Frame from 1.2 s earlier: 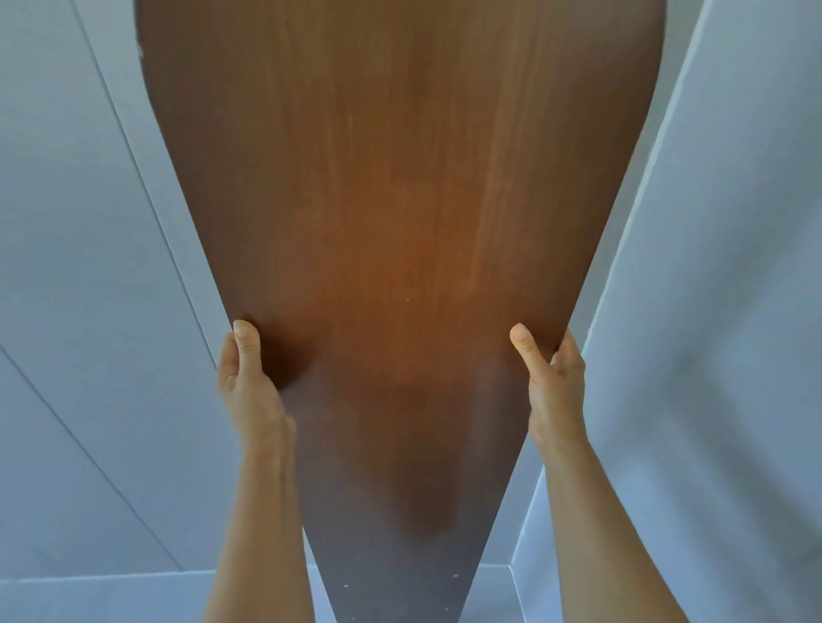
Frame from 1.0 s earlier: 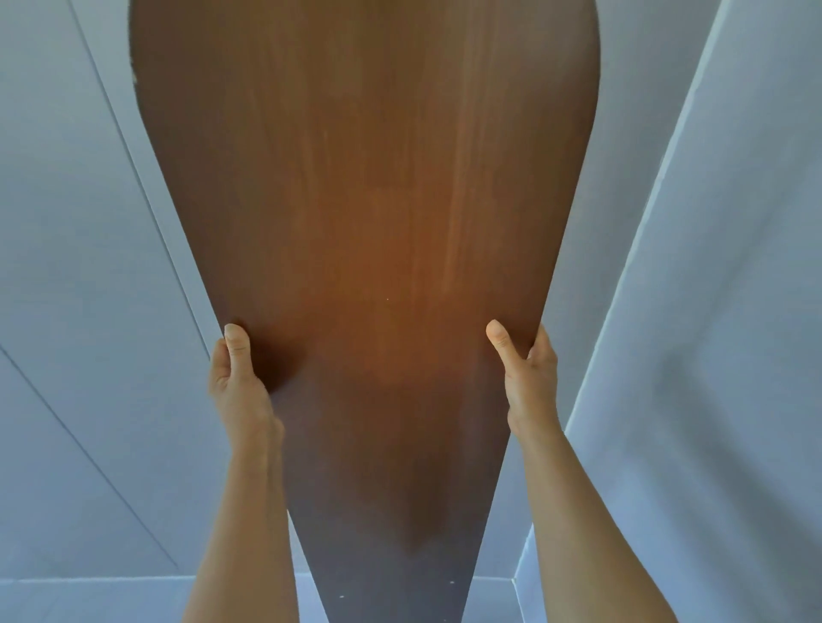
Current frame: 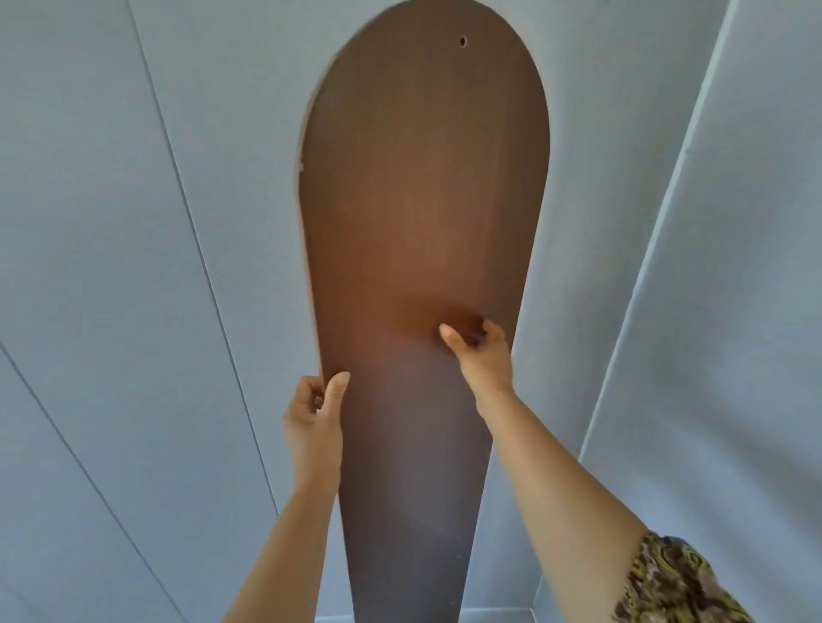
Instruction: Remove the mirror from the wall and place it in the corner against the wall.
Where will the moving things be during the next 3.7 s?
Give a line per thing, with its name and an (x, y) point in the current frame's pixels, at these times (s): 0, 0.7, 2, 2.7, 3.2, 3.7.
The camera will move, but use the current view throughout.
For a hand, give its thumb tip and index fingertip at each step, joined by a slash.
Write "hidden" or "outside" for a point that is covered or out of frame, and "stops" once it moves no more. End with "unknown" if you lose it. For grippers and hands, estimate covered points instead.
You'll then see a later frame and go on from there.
arched wood-backed mirror: (414, 360) (432, 393) (672, 398) (663, 399) (656, 401) (640, 410)
left hand: (340, 371)/(332, 403) (412, 420)/(381, 425) (769, 473)/(705, 446) (766, 474)/(693, 452) (713, 389)/(690, 345) (712, 291)/(713, 155)
right hand: (440, 324)/(480, 321) (329, 331)/(448, 264) (761, 396)/(739, 369) (754, 381)/(775, 379) (813, 379)/outside (810, 343)/outside

